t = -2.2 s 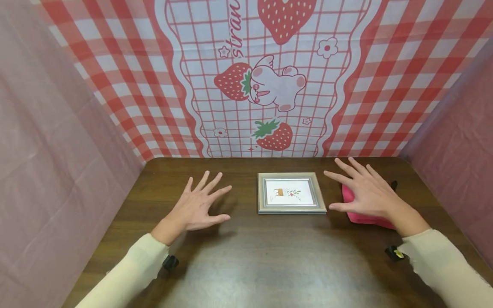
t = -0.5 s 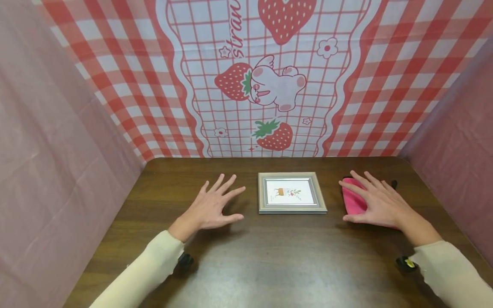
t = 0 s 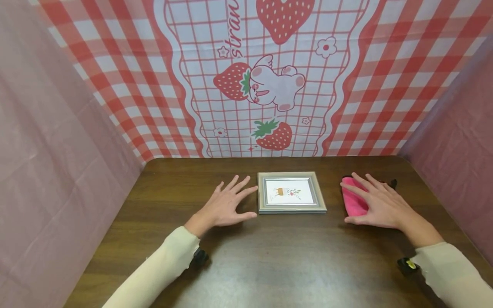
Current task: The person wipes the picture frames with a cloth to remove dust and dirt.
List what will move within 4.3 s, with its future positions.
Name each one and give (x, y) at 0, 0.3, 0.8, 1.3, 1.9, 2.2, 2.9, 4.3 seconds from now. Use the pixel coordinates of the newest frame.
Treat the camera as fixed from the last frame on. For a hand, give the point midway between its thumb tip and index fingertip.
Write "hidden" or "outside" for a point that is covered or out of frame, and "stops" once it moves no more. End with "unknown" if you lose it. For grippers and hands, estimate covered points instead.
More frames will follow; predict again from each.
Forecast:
pink cloth with black trim: (367, 198) (367, 198) (367, 198) (366, 198) (365, 197) (365, 195) (351, 192) (333, 198)
right hand: (346, 201) (348, 202) (352, 206) (357, 204) (361, 198) (361, 195) (348, 191) (327, 204)

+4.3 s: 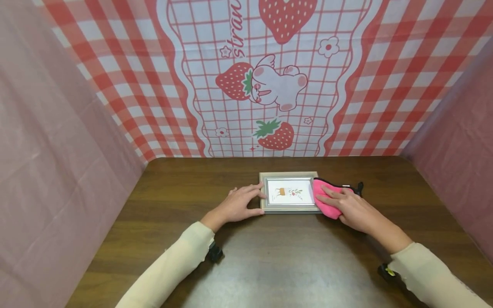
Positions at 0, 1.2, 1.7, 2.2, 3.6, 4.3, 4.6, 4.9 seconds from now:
pink cloth with black trim: (335, 198) (329, 186) (327, 183) (327, 185) (334, 200) (331, 194) (329, 188) (327, 183)
right hand: (329, 204) (325, 188) (323, 185) (323, 187) (329, 206) (326, 197) (325, 191) (323, 186)

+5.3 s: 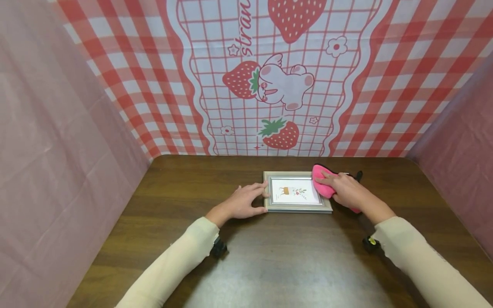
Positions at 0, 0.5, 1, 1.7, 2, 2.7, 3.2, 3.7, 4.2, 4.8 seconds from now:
pink cloth with black trim: (331, 184) (333, 190) (337, 198) (339, 197) (340, 193) (342, 201) (338, 201) (337, 199) (334, 191) (331, 185)
right hand: (327, 186) (329, 193) (331, 203) (335, 201) (339, 191) (334, 190) (330, 191) (330, 189) (330, 182) (328, 175)

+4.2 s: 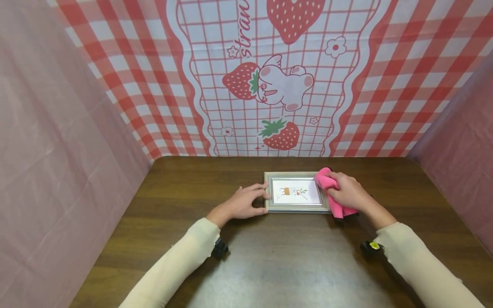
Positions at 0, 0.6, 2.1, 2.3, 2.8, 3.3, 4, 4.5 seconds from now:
pink cloth with black trim: (335, 192) (332, 185) (339, 201) (339, 202) (339, 201) (337, 195) (333, 184) (333, 185)
right hand: (330, 183) (329, 175) (334, 192) (334, 193) (333, 194) (331, 186) (329, 175) (329, 176)

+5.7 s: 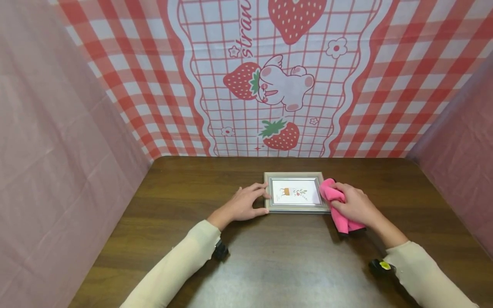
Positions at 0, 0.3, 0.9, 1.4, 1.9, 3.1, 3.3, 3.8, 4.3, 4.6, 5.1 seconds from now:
pink cloth with black trim: (341, 205) (341, 204) (344, 193) (339, 182) (327, 176) (320, 179) (319, 179) (316, 178) (303, 178) (289, 177) (281, 177)
right hand: (333, 196) (334, 195) (338, 182) (333, 171) (322, 169) (317, 178) (316, 178) (311, 176) (298, 177) (285, 178) (278, 177)

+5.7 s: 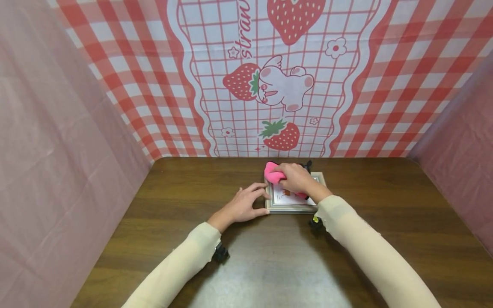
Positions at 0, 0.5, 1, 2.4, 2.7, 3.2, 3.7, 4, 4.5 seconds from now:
pink cloth with black trim: (282, 177) (297, 178) (316, 177) (304, 177) (291, 177) (281, 177) (282, 177) (289, 178) (312, 178)
right hand: (280, 176) (293, 176) (314, 173) (301, 176) (287, 177) (278, 177) (278, 177) (285, 176) (309, 175)

